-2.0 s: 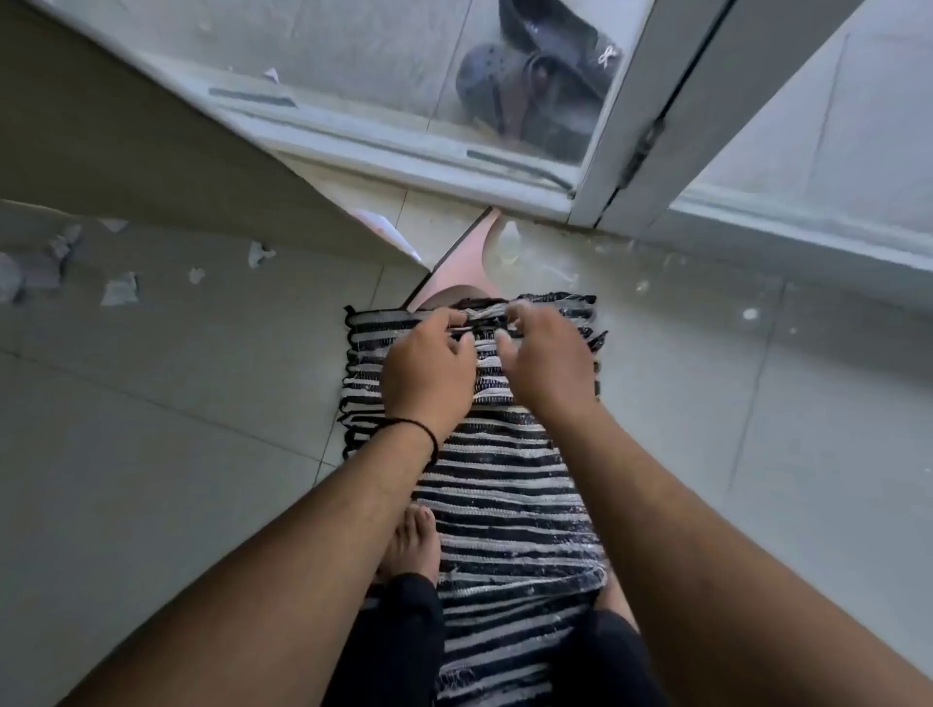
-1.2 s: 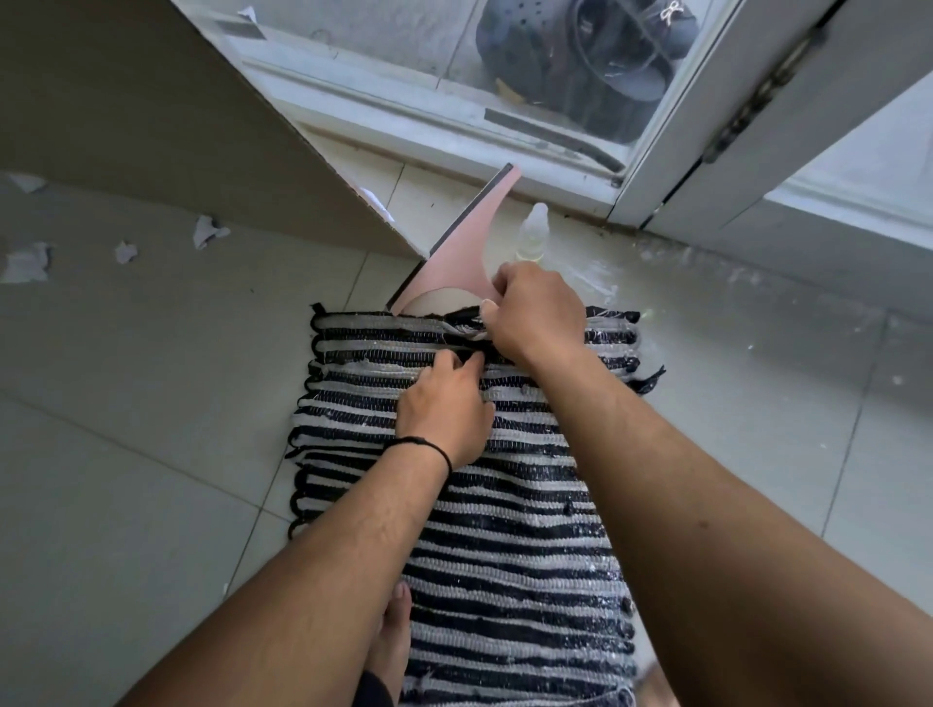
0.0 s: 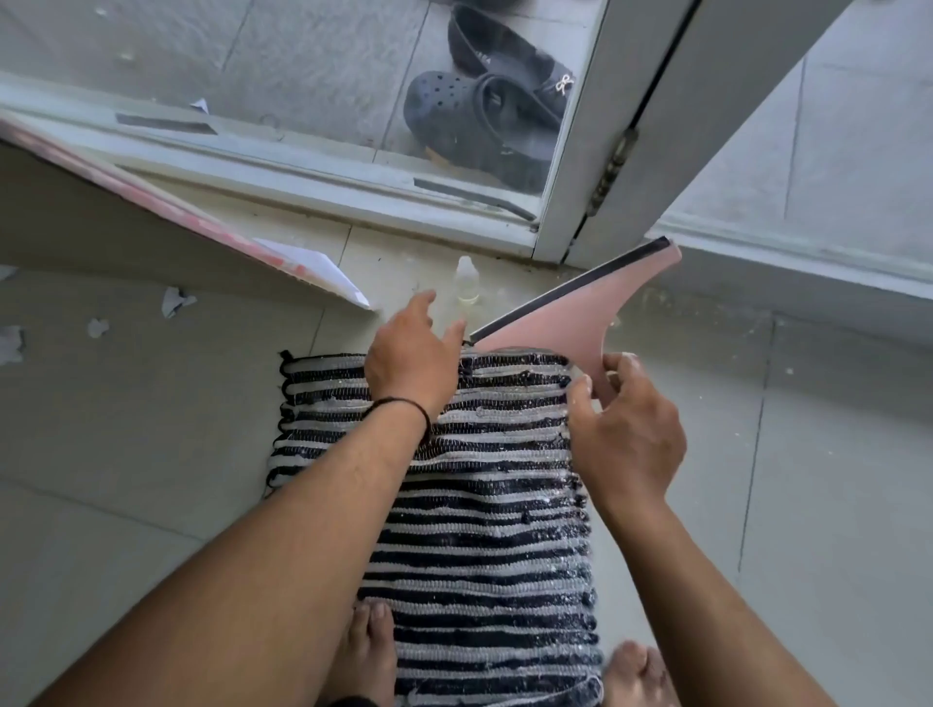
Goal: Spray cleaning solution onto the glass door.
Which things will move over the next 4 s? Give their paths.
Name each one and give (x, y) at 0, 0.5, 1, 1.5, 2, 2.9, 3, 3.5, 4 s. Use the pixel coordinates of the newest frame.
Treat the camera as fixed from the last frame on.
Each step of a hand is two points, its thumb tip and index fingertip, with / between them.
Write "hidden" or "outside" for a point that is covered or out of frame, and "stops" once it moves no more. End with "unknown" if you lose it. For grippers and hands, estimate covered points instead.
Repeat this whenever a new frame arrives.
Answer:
pink squeegee: (580, 318) (603, 342) outside hidden hidden hidden hidden hidden hidden
left hand: (459, 313)/(430, 288) (481, 288)/(470, 280) (794, 401)/(677, 385) unknown
right hand: (589, 374)/(599, 368) (614, 396)/(622, 391) outside unknown

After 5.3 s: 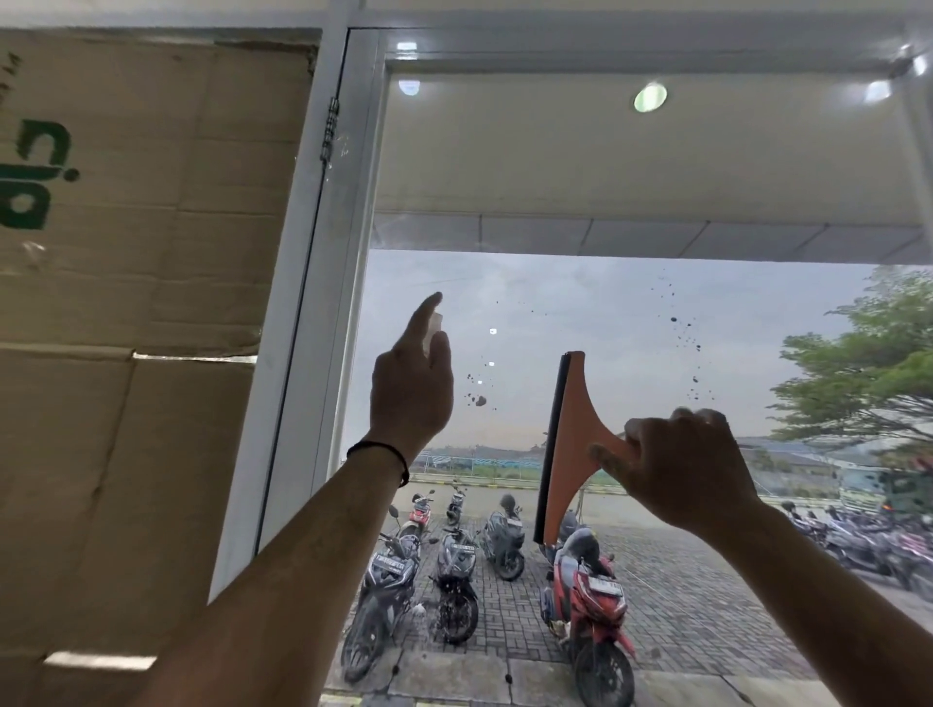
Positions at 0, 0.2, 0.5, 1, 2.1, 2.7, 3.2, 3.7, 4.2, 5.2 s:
pink squeegee: (579, 442) (579, 443) (597, 439) (645, 442) (861, 399) outside (930, 444) (696, 424) (570, 408) (552, 393)
small clear spray bottle: (433, 335) (445, 333) (469, 323) (532, 320) (751, 344) (878, 368) (794, 412) (561, 412) (450, 416) (446, 411)
left hand: (436, 331)/(439, 295) (455, 329)/(457, 304) (478, 321)/(482, 294) (543, 318)/(548, 298) (759, 345)/(764, 321) (889, 370)/(899, 351) (794, 416)/(801, 397) (569, 419)/(574, 395) (461, 419)/(466, 399) (454, 411)/(452, 387)
right hand: (588, 445)/(648, 465) (583, 450)/(643, 472) (610, 438)/(672, 468) (662, 445)/(734, 478) (880, 403)/outside outside outside (712, 434)/(791, 472) (583, 422)/(646, 452) (561, 400)/(625, 428)

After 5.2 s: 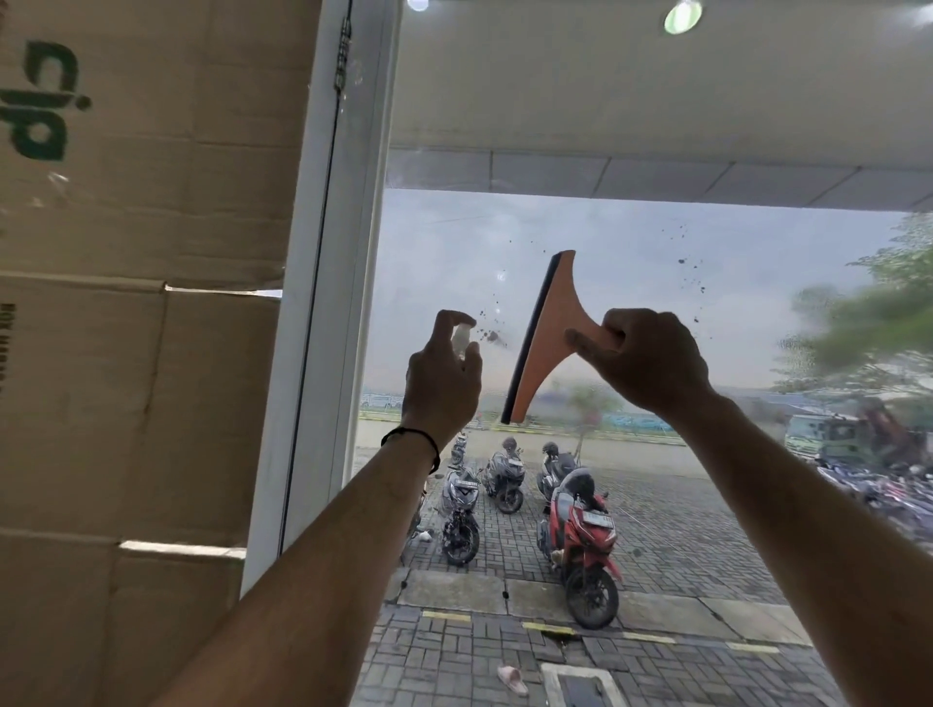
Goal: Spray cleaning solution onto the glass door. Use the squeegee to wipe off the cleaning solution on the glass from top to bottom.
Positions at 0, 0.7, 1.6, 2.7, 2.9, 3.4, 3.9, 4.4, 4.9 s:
pink squeegee: (560, 327) (470, 305) (537, 230) (419, 232) (396, 230) (395, 230) (413, 242) (486, 242) (563, 237)
small clear spray bottle: (461, 343) (381, 308) (442, 204) (349, 234) (338, 239) (343, 226) (358, 232) (419, 237) (505, 243)
left hand: (468, 343)/(467, 321) (391, 311)/(390, 288) (451, 207)/(451, 187) (361, 239)/(355, 216) (350, 244)/(347, 222) (356, 229)/(351, 211) (367, 233)/(360, 214) (429, 241)/(423, 221) (511, 247)/(508, 227)
right hand: (567, 334)/(625, 360) (480, 307)/(527, 328) (552, 233)/(611, 251) (421, 237)/(475, 251) (391, 231)/(448, 238) (382, 228)/(423, 229) (396, 234)/(442, 237) (476, 235)/(518, 244) (556, 229)/(598, 242)

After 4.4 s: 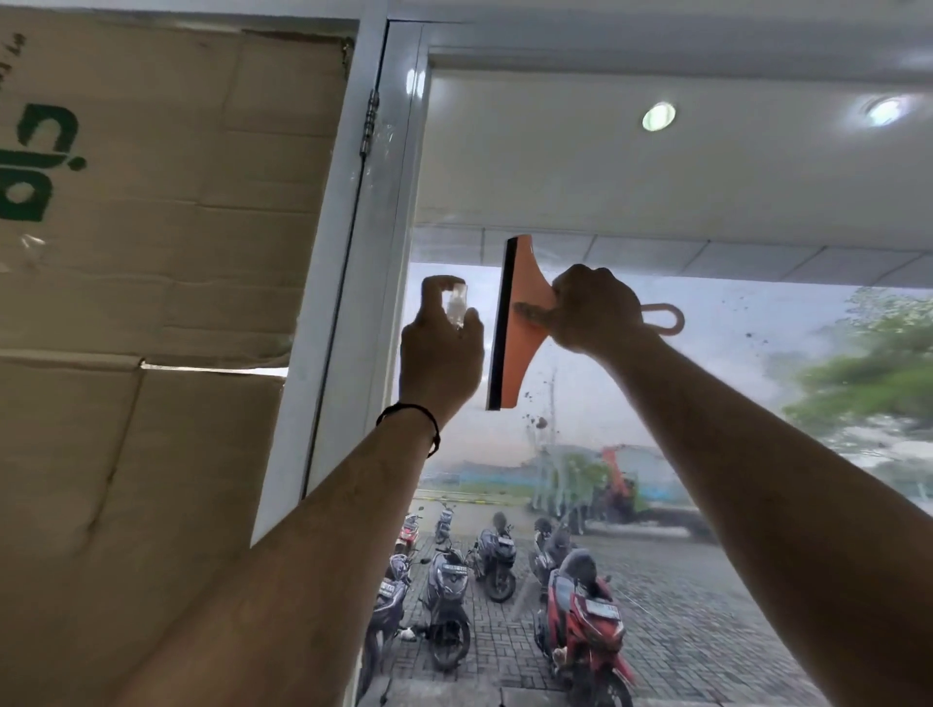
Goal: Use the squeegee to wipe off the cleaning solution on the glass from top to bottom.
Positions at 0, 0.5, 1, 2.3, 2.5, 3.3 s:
pink squeegee: (528, 313) (616, 308) (733, 303) outside outside outside
small clear spray bottle: (456, 308) (555, 315) (668, 321) (869, 350) outside outside
left hand: (468, 312)/(461, 289) (562, 319)/(559, 297) (679, 327)/(680, 304) (878, 354)/(892, 327) outside outside
right hand: (518, 305)/(564, 316) (608, 300)/(656, 314) (732, 292)/(775, 308) outside outside outside

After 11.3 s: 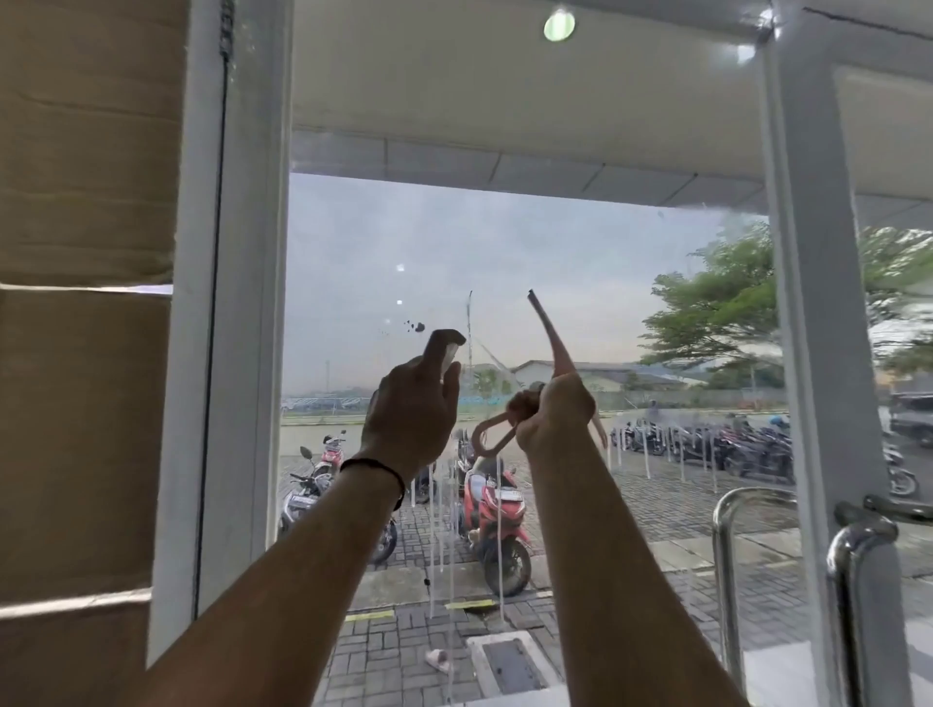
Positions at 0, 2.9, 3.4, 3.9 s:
pink squeegee: (563, 370) (397, 480) (433, 392) (412, 341)
small clear spray bottle: (448, 361) (297, 403) (269, 391) (266, 398)
left hand: (458, 363)/(463, 338) (311, 404)/(312, 375) (282, 388)/(286, 363) (274, 395)/(276, 364)
right hand: (554, 387)/(536, 382) (394, 479)/(395, 505) (434, 393)/(416, 421) (396, 330)/(399, 358)

